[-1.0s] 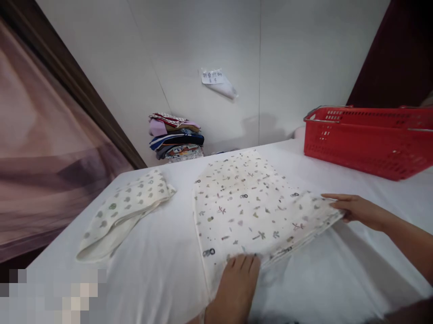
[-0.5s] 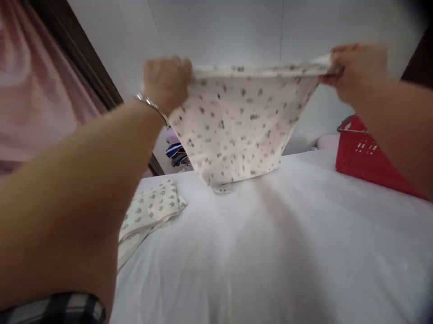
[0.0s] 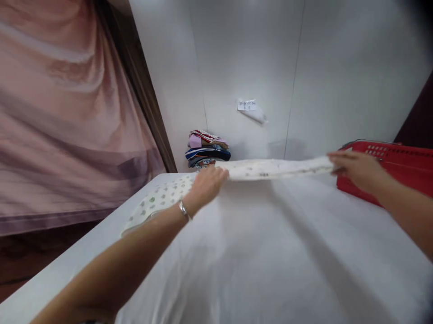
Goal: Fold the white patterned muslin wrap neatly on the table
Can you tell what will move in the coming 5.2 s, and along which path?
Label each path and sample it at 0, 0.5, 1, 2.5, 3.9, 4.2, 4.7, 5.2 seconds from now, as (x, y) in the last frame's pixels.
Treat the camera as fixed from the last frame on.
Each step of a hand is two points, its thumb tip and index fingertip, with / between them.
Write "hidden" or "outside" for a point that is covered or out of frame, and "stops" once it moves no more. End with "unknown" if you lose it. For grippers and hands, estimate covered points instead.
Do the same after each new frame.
white patterned muslin wrap: (271, 168) (266, 221) (268, 240) (262, 233) (259, 230) (259, 232) (251, 226) (254, 229)
left hand: (219, 178)/(224, 179) (228, 270)/(236, 269) (227, 305)/(232, 302) (263, 292)/(266, 288) (267, 295)/(268, 297) (268, 300)/(270, 298) stops
right hand: (328, 161)/(324, 156) (348, 261)/(343, 253) (361, 284)/(357, 273) (310, 296)/(297, 287) (314, 295)/(303, 292) (327, 297)/(309, 289) (367, 289)/(348, 280) (372, 294)/(361, 292)

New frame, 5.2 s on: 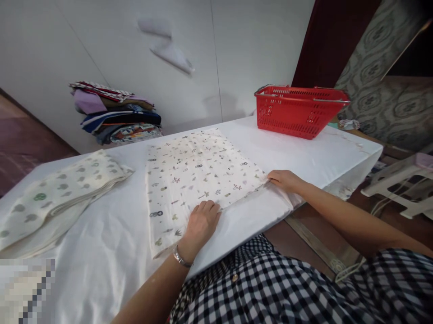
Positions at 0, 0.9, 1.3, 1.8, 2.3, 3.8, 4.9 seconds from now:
white patterned muslin wrap: (198, 176) (200, 171) (200, 167) (201, 168) (202, 174) (215, 175) (204, 179)
left hand: (218, 212)/(219, 211) (212, 210)/(217, 208) (208, 202)/(214, 198) (206, 204)/(212, 199) (208, 210)/(214, 213) (199, 226)/(204, 218) (163, 212)/(163, 202)
right hand: (271, 180)/(267, 182) (269, 180)/(268, 181) (267, 185)/(266, 183) (268, 178)/(263, 178) (273, 172)/(269, 175) (237, 210)/(230, 210) (222, 181)/(216, 177)

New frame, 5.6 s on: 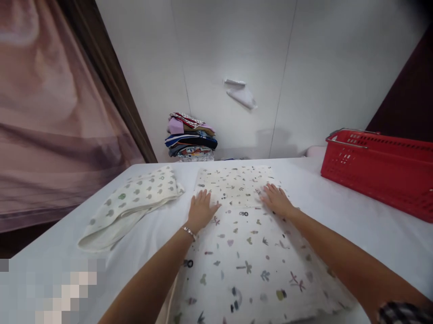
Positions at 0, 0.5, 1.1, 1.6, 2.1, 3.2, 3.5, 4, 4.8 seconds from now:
left hand: (216, 207)/(207, 196) (211, 205)/(203, 197) (210, 206)/(203, 197) (209, 206)/(203, 197) (209, 206)/(203, 197) (209, 206)/(203, 198) (209, 206)/(203, 198) (209, 207)/(203, 198) (207, 186)/(204, 187)
right hand: (264, 199)/(266, 190) (264, 188)/(266, 183) (260, 179)/(265, 175) (265, 170)/(269, 166) (262, 162)/(265, 155) (262, 171)/(262, 170) (261, 165)/(262, 162) (268, 162)/(268, 159) (254, 188)/(252, 182)

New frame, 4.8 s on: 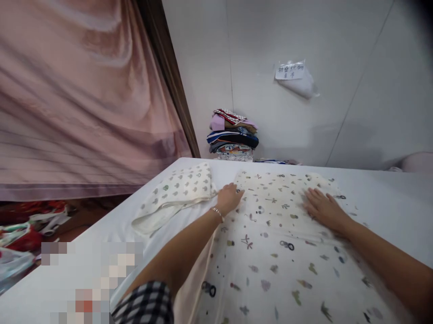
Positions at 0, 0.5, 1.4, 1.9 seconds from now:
left hand: (243, 191)/(238, 191) (237, 173)/(234, 174) (250, 183)/(246, 178) (250, 183)/(245, 178)
right hand: (304, 205)/(302, 195) (300, 207)/(299, 197) (323, 180)/(324, 181) (326, 175)/(323, 174)

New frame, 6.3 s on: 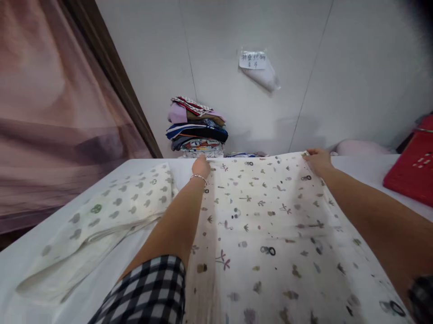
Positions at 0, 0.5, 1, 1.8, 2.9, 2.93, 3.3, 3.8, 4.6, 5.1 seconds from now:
white patterned muslin wrap: (271, 238) (263, 244) (263, 244) (263, 244) (252, 243) (252, 243) (252, 243) (250, 245) stops
left hand: (206, 162)/(205, 158) (224, 188)/(217, 181) (221, 224)/(218, 207) outside/(224, 281) outside outside outside outside outside outside
right hand: (303, 156)/(305, 152) (300, 188)/(298, 181) (312, 234)/(309, 216) outside/(340, 281) outside outside outside outside outside outside

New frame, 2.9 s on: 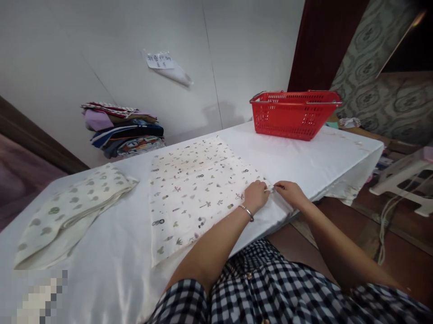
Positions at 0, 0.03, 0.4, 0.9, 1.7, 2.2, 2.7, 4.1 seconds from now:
left hand: (268, 191)/(266, 190) (268, 191)/(266, 190) (267, 188)/(266, 191) (267, 188)/(266, 189) (267, 185)/(266, 188) (264, 182)/(266, 188) (264, 179)/(262, 182) (260, 180)/(260, 180)

